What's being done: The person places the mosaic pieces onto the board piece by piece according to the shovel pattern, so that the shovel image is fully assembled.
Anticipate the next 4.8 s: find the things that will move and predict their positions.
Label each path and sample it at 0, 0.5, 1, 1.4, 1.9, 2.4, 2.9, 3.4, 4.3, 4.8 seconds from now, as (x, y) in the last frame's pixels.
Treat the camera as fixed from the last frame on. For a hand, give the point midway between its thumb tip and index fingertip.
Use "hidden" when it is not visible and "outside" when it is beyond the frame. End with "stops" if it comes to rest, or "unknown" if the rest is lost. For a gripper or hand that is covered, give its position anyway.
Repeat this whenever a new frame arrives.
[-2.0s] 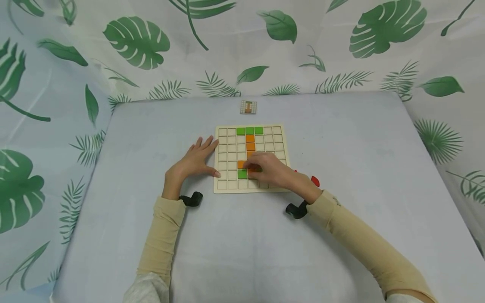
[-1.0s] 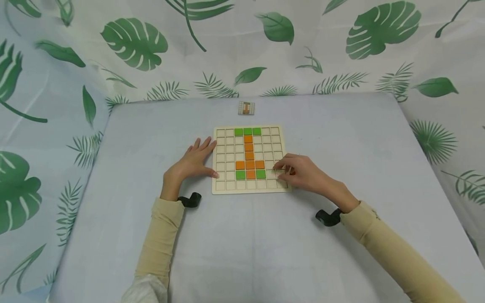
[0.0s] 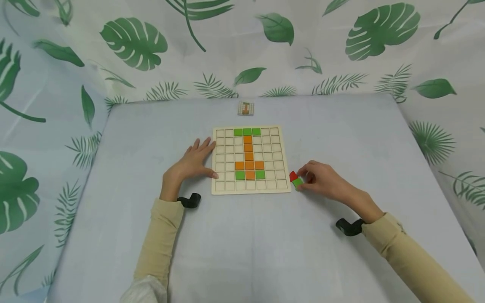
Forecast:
green square tile: (298, 182) (301, 184) (298, 184) (296, 182) (285, 178) (276, 179) (267, 180) (258, 181) (251, 184) (250, 185)
right hand: (307, 184) (310, 186) (308, 182) (303, 180) (295, 176) (285, 180) (277, 182) (268, 184) (262, 185) (261, 186)

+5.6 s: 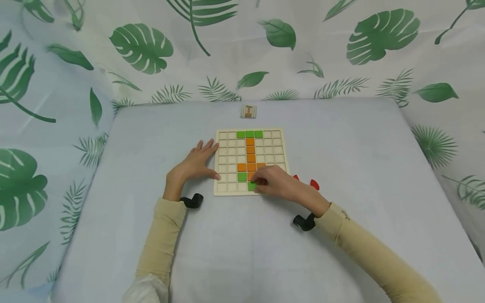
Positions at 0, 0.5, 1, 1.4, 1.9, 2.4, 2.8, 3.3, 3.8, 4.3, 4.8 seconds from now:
red quarter-circle tile: (296, 178) (296, 178) (296, 178) (296, 178) (296, 180) (296, 181) (297, 181) (295, 177) (282, 176) (268, 177) (257, 180)
right hand: (262, 187) (267, 188) (288, 182) (304, 182) (307, 181) (306, 180) (307, 182) (302, 178) (288, 173) (276, 177) (264, 178)

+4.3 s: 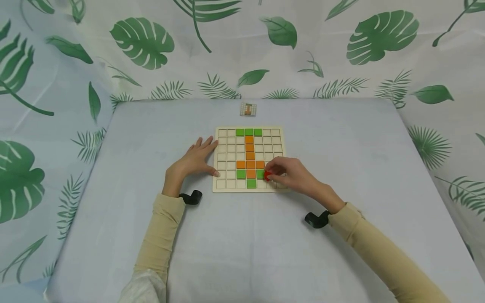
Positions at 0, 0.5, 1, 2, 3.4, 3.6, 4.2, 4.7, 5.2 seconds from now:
red quarter-circle tile: (268, 175) (256, 177) (245, 180) stops
right hand: (276, 175) (263, 176) (250, 179) (247, 182) (262, 179) (269, 178) (289, 176) (304, 176) (313, 178)

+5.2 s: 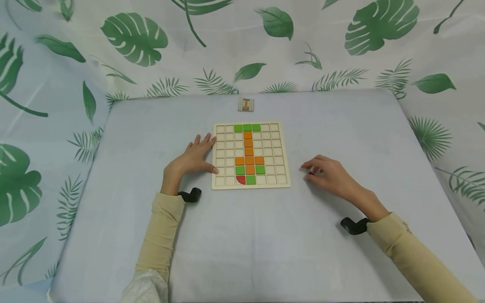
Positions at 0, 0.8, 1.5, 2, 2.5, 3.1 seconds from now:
red quarter-circle tile: hidden (311, 177) (296, 174) (280, 173) (267, 175) (260, 178)
right hand: (312, 173) (317, 178) (302, 176) (287, 174) (274, 176) (268, 178)

